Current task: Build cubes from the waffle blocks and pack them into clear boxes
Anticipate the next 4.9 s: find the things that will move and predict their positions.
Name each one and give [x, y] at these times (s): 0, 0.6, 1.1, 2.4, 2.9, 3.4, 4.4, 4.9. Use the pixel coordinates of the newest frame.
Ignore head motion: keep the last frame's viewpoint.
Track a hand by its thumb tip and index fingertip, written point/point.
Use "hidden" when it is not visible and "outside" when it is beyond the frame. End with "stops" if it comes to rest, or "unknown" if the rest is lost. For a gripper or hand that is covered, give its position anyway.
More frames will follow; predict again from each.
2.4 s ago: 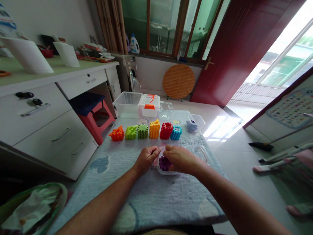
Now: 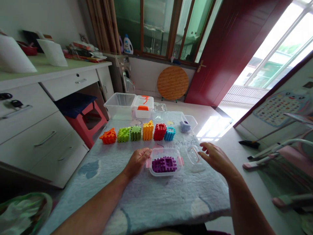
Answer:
small clear lid with handle: [194, 157] [198, 153] [164, 158] [164, 160] [166, 159] [166, 159] [165, 160] [163, 161]
left hand: [152, 151]/[148, 160] [154, 152]/[150, 157] [148, 146]/[150, 154] [155, 156]/[150, 153] [155, 155]/[152, 151] [154, 156]/[153, 148] [150, 152]/[151, 145] [148, 148]/[148, 144]
right hand: [199, 152]/[198, 147] [205, 152]/[202, 152] [176, 155]/[170, 156] [174, 156]/[170, 151] [177, 162]/[187, 150] [177, 162]/[184, 150] [174, 157]/[175, 148] [171, 160]/[172, 163]

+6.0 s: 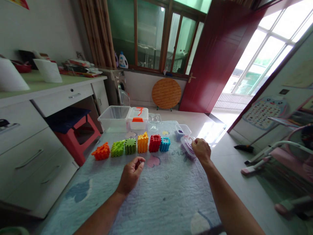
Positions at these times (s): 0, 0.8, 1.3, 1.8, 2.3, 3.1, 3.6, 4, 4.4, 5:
clear clamshell container: [155, 121] [155, 121] [155, 121] [161, 117] [170, 111] [145, 180] [146, 177] [154, 177] [151, 177] [151, 175]
left hand: [143, 163]/[144, 163] [144, 161]/[144, 161] [143, 159]/[144, 160] [144, 159]/[144, 161] [143, 160]/[145, 161] [131, 156]/[137, 153] [136, 160]/[141, 156] [137, 164]/[141, 158] [135, 163]/[138, 155] [134, 162]/[137, 155]
right hand: [194, 142]/[194, 145] [165, 128]/[166, 127] unknown

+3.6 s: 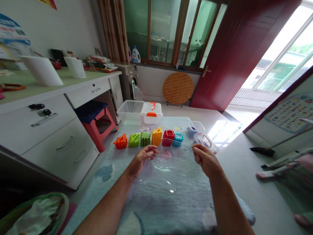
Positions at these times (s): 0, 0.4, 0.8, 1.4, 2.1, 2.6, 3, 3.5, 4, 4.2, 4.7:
clear clamshell container: [161, 168] [169, 169] [165, 169] [165, 168] [164, 171] [163, 172] [163, 172] [162, 178] [162, 179] [163, 176] [164, 173]
stack of blue waffle blocks: [179, 137] [179, 137] [179, 137] [179, 137] [178, 136] [177, 137] [181, 137] [157, 173] [155, 175] stops
right hand: [194, 148]/[194, 148] [223, 162]/[223, 159] [200, 182]/[195, 179] [196, 187]/[192, 189] [179, 144]/[178, 129] [177, 143]/[175, 135] [182, 143]/[179, 134] [159, 183]/[158, 171] [163, 178]/[157, 164] [175, 150]/[173, 146] [176, 148]/[174, 135]

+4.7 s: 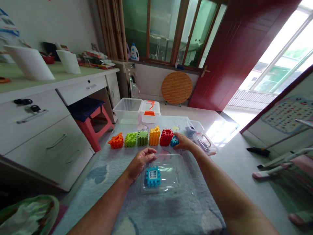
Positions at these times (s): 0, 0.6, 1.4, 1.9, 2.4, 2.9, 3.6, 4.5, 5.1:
stack of blue waffle blocks: [175, 141] [183, 141] [167, 175] [165, 174] [163, 175] [162, 175] [162, 175] [161, 175] [169, 174]
right hand: [175, 148]/[172, 135] [183, 151]/[180, 140] [173, 184]/[168, 169] [170, 182]/[164, 169] [173, 182]/[168, 170] [170, 183]/[162, 168] [170, 183]/[163, 169] [162, 185]/[159, 171] [177, 173]/[171, 159]

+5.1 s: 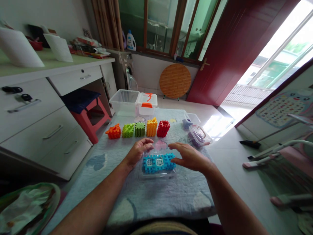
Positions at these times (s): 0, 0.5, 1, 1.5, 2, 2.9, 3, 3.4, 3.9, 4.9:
stack of blue waffle blocks: [164, 163] [164, 163] [164, 163] [164, 163] [164, 163] [164, 163] [164, 163] [165, 162] [165, 164] [166, 171]
right hand: [173, 160]/[167, 148] [192, 172]/[193, 154] [186, 176]/[194, 156] [193, 175]/[193, 161] [227, 161]/[224, 157] [175, 144]/[174, 145] [174, 145]/[174, 145] [174, 145]/[173, 147] [175, 148]/[176, 151] [170, 157]/[175, 156]

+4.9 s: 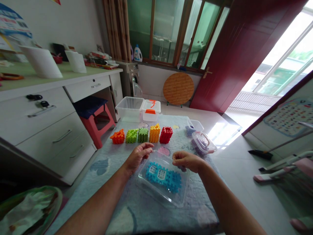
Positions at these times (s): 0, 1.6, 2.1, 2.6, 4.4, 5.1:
clear clamshell container: [163, 178] [179, 114] [176, 118] [173, 121] [176, 115] hidden
stack of blue waffle blocks: [153, 172] [177, 115] [174, 119] [171, 121] hidden hidden
stack of blue waffle blocks: [168, 179] [180, 122] [176, 126] [173, 128] hidden hidden
white box with orange handle: [151, 110] [151, 110] [151, 110] [151, 110] hidden [164, 128]
left hand: [152, 150]/[153, 147] [152, 149]/[152, 147] [151, 149]/[152, 146] [151, 149]/[152, 147] [150, 147]/[151, 145] [143, 141]/[145, 142]
right hand: [172, 164]/[177, 163] [185, 115]/[186, 116] unknown

